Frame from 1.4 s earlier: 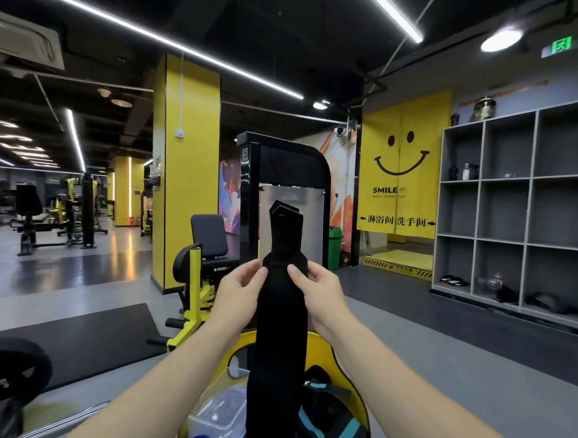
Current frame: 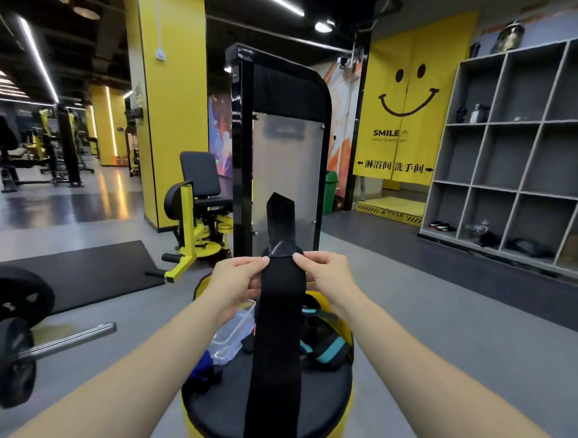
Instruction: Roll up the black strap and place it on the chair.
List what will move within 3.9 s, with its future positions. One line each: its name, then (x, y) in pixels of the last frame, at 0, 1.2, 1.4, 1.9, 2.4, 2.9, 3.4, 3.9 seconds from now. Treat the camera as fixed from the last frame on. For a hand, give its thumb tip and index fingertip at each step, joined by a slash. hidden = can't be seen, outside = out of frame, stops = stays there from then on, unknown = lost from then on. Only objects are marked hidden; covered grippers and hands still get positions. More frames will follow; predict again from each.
black strap with yellow lettering: (278, 325) (261, 354) (260, 369) (260, 371) (264, 370) (264, 368) (263, 362) (263, 362)
left hand: (267, 262)/(269, 264) (257, 313)/(260, 310) (257, 351)/(260, 350) (247, 416)/(243, 410) (256, 424)/(255, 416) (263, 434)/(260, 429) (257, 417)/(259, 410) (260, 415)/(261, 417)
right hand: (294, 257)/(294, 257) (276, 318)/(275, 309) (278, 346)/(275, 336) (278, 416)/(276, 407) (276, 424)/(275, 424) (276, 436)/(274, 427) (275, 414)/(271, 405) (276, 420)/(271, 416)

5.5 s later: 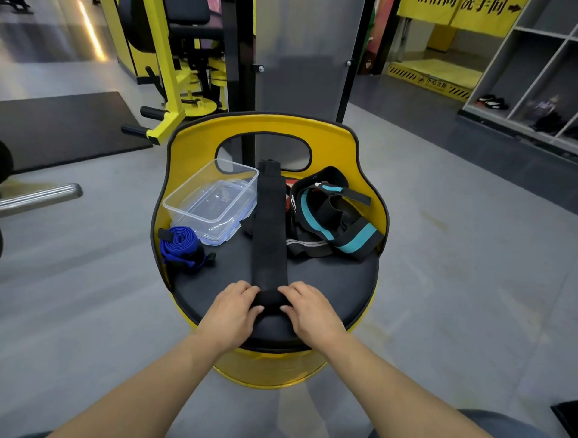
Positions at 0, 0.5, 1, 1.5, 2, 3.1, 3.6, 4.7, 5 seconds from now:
black strap with yellow lettering: (269, 244) (269, 245) (270, 241) (269, 254) (270, 247) (273, 254) (270, 263) (268, 265) (265, 261)
left hand: (263, 303)/(260, 288) (259, 282)/(254, 280) (263, 295)/(259, 272) (258, 305)/(253, 285) (258, 269)/(253, 270) (262, 292)/(257, 278) (261, 293)/(255, 283) (262, 282)/(258, 286) (254, 274)/(255, 273)
right hand: (281, 302)/(280, 284) (282, 283)/(285, 275) (283, 293)/(281, 269) (285, 306)/(283, 288) (289, 268)/(290, 274) (284, 292)/(291, 268) (280, 293)/(286, 277) (282, 285)/(287, 272) (283, 270)/(288, 261)

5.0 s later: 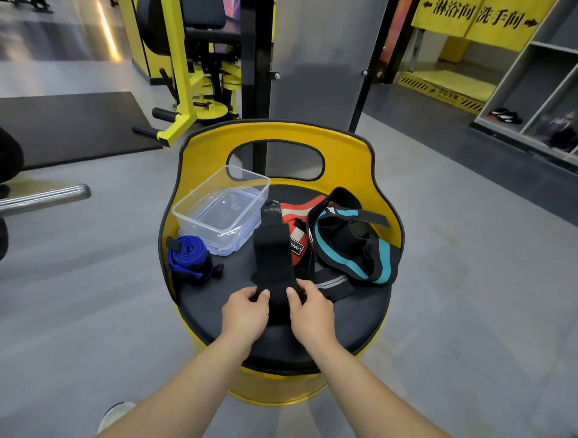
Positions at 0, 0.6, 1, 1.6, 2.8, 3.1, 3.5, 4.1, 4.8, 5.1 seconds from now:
black strap with yellow lettering: (275, 275) (274, 293) (274, 289) (271, 300) (274, 298) (273, 294) (275, 304) (276, 300) (288, 258) (298, 258)
left hand: (262, 289)/(264, 288) (265, 309)/(261, 304) (273, 307)/(267, 296) (268, 326)/(263, 315) (271, 303)/(258, 295) (269, 287)/(261, 287) (281, 347)/(267, 309) (279, 289)/(264, 283) (283, 286)/(272, 253) (296, 277)/(288, 235)
right hand: (293, 286)/(298, 277) (290, 312)/(290, 295) (283, 310)/(287, 299) (282, 332)/(288, 303) (288, 303)/(296, 287) (286, 288)/(284, 285) (281, 333)/(292, 295) (282, 284)/(288, 283) (294, 271)/(308, 245) (304, 269)/(305, 242)

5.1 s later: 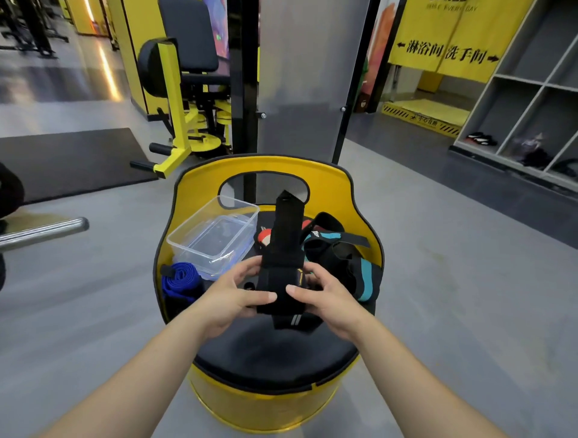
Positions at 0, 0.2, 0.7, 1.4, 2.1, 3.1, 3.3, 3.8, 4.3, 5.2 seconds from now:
black strap with yellow lettering: (281, 280) (285, 287) (281, 278) (269, 270) (278, 267) (293, 266) (290, 266) (286, 277) (279, 272) (285, 266)
left hand: (279, 297)/(272, 259) (275, 294)/(272, 268) (274, 285)/(271, 261) (258, 268)/(263, 255) (283, 276)/(276, 260) (278, 251)/(266, 235) (277, 258)/(277, 246) (283, 276)/(280, 257) (272, 268)/(274, 251) (283, 263)/(288, 259)
right hand: (286, 289)/(287, 265) (288, 286)/(286, 266) (291, 255)/(285, 244) (279, 289)/(275, 272) (286, 269)/(292, 260) (302, 259)/(293, 256) (296, 265)/(295, 249) (287, 262)/(290, 233) (297, 269)/(284, 259) (288, 274)/(297, 241)

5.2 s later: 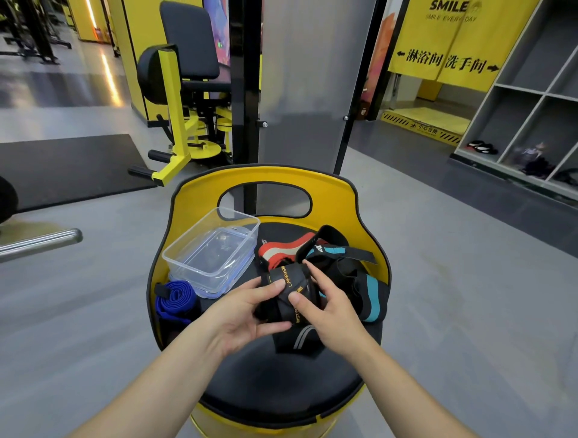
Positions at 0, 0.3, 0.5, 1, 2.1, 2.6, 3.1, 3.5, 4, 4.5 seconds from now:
black strap with yellow lettering: (288, 289) (284, 276) (289, 273) (289, 279) (219, 327) (221, 325) (210, 301) (212, 300) (227, 312) (227, 312)
left hand: (286, 286)/(291, 280) (281, 279)/(283, 268) (289, 280)/(281, 265) (289, 292)/(271, 264) (220, 351)/(206, 317) (225, 345)/(210, 316) (210, 325)/(197, 305) (214, 320)/(202, 305) (240, 314)/(238, 309) (335, 390)/(331, 383)
right hand: (290, 297)/(301, 260) (292, 278)/(303, 270) (292, 280)/(287, 281) (287, 299)/(305, 274) (231, 346)/(241, 304) (238, 344)/(244, 304) (224, 329)/(233, 293) (225, 332)/(236, 293) (256, 340)/(257, 308) (361, 374)/(359, 380)

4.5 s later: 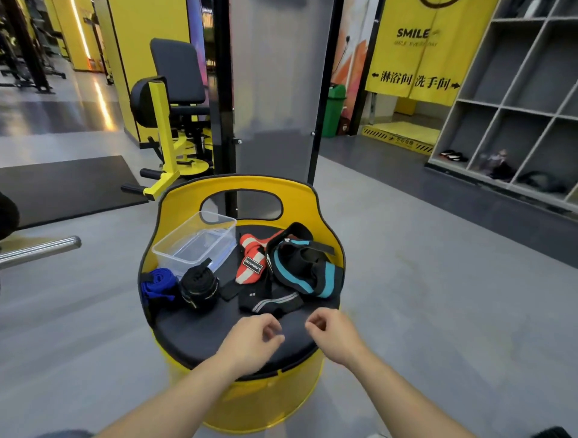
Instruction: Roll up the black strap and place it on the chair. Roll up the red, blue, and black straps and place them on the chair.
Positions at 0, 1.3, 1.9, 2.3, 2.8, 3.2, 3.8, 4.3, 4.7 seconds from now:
black strap with teal stripe: (304, 266) (295, 257) (290, 254) (282, 280) (299, 283) (304, 282) (316, 280) (295, 257) (281, 238)
black strap with gray stripes: (271, 302) (271, 302) (271, 302) (271, 302) (271, 302) (269, 275) (272, 266) (260, 288) (260, 288)
left hand: (283, 333)/(282, 329) (287, 213)/(292, 208) (271, 179)/(287, 199) (270, 231)/(273, 220) (276, 274)/(281, 273) (282, 257)/(280, 240) (247, 235)/(245, 234) (276, 196)/(278, 204) (257, 158)/(257, 152)
right hand: (306, 324)/(305, 328) (302, 239)/(297, 230) (296, 207)/(286, 196) (307, 237)/(297, 253) (293, 251)/(293, 240) (306, 249)/(301, 236) (326, 237)/(325, 228) (299, 207)/(301, 196) (283, 152)/(286, 145)

